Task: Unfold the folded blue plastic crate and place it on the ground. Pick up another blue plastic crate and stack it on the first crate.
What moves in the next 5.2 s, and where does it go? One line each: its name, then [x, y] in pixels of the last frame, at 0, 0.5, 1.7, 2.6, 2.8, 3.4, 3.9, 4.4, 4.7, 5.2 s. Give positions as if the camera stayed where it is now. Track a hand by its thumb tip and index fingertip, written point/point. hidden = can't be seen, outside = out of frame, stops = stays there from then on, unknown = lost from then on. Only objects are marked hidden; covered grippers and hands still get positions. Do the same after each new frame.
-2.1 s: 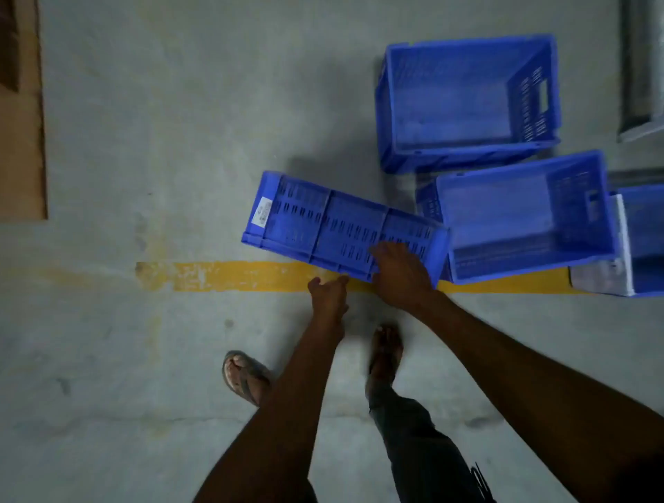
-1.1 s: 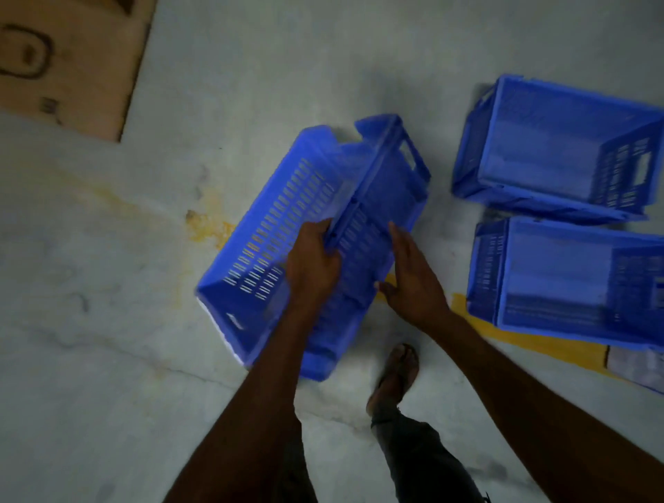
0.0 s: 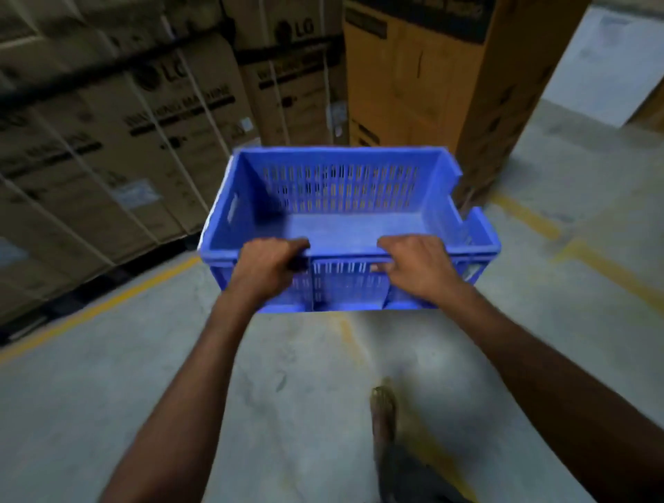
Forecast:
blue plastic crate with broken end: [345, 225] [270, 221] [243, 261] [244, 256] stops
left hand: [296, 262]/[296, 248] [230, 224]/[224, 212] [219, 263]/[215, 258] [225, 276]/[222, 276] [226, 275]/[224, 275] [224, 272]/[217, 263] [212, 231]/[206, 226] [238, 247]/[238, 232] [357, 297]/[370, 278] outside
right hand: [377, 262]/[385, 246] [288, 204]/[287, 191] [247, 246]/[245, 244] [253, 262]/[255, 260] [254, 260]/[256, 257] [253, 253]/[254, 246] [239, 227]/[238, 224] [268, 244]/[269, 237] [382, 310]/[384, 300] outside

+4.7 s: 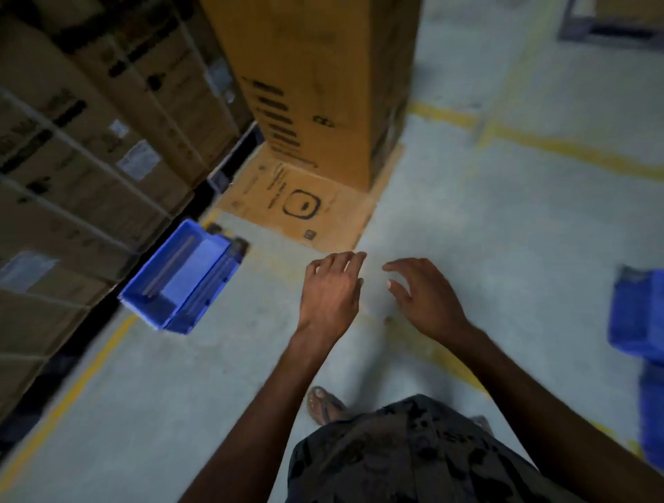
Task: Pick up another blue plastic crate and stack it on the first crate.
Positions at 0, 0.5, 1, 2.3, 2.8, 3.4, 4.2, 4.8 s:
deep blue plastic crate: [653, 415] [653, 415] [653, 415] [649, 436] outside outside [406, 275] [212, 252]
left hand: [360, 281]/[364, 255] outside outside outside/[643, 429] outside outside [424, 334]/[401, 307] [203, 290]/[182, 282]
right hand: [391, 281]/[387, 270] outside outside outside outside outside [490, 300]/[483, 272] [268, 180]/[270, 159]

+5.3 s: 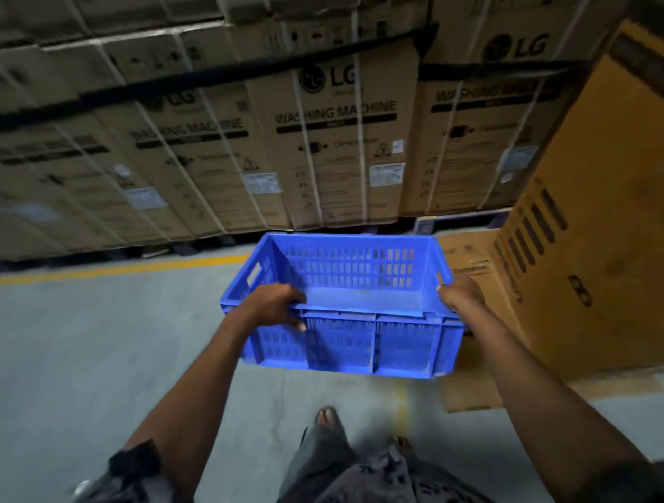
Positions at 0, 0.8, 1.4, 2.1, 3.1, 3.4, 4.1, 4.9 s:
deep blue plastic crate: [348, 301] [341, 248] [330, 240] [325, 241] [327, 251] [328, 252] [328, 252] [322, 248]
left hand: [306, 331]/[296, 314] [263, 265]/[259, 247] [285, 258]/[272, 248] [283, 265]/[276, 261] [293, 274]/[288, 267] [301, 287]/[298, 289] [316, 291]/[314, 294] [331, 285]/[333, 290]
right hand: [439, 286]/[447, 288] [393, 226]/[401, 206] [376, 255]/[376, 239] [364, 261]/[369, 253] [351, 270]/[348, 262] [346, 285]/[348, 285] [344, 291]/[344, 293] [361, 281]/[358, 289]

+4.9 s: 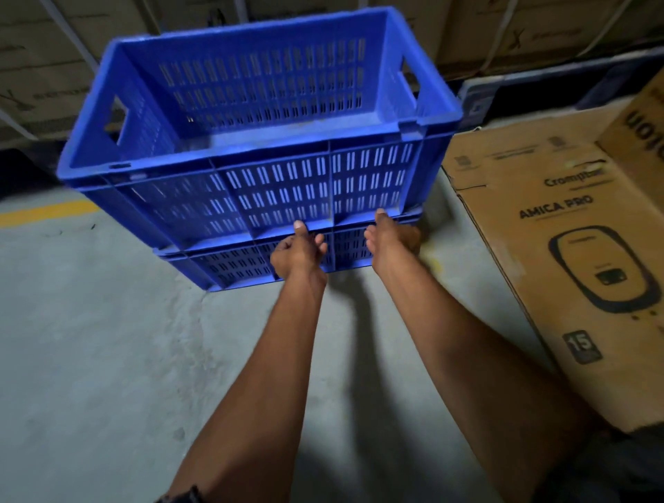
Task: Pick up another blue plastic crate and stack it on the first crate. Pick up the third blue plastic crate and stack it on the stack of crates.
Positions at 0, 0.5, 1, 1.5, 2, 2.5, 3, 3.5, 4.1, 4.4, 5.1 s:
left hand: [300, 225]/[305, 238] [306, 230]/[303, 238] [289, 241]/[291, 245] unknown
right hand: [377, 208]/[373, 229] [376, 221]/[373, 223] [357, 230]/[354, 238] unknown

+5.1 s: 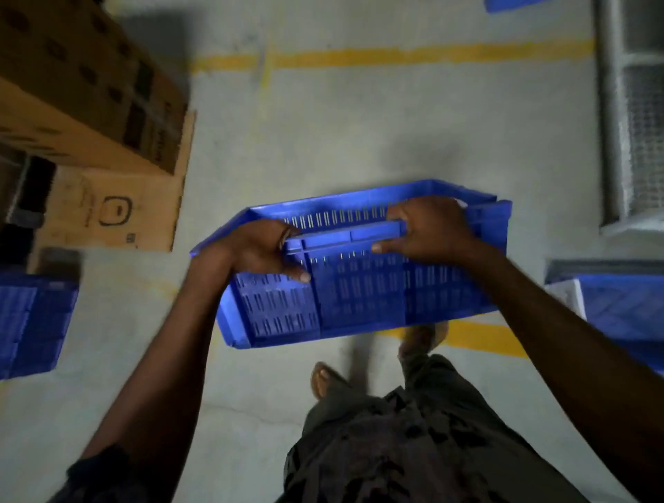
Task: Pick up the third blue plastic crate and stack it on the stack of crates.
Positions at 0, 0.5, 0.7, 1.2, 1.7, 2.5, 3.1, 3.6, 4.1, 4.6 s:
blue plastic crate with chipped corner: [358, 264] [37, 334] outside outside outside outside outside outside outside outside
left hand: [299, 287]/[291, 272] [42, 442]/[46, 429] outside outside outside outside outside outside outside outside
right hand: [363, 252]/[387, 235] [135, 373]/[118, 366] [70, 381]/[52, 381] outside outside outside outside outside outside outside

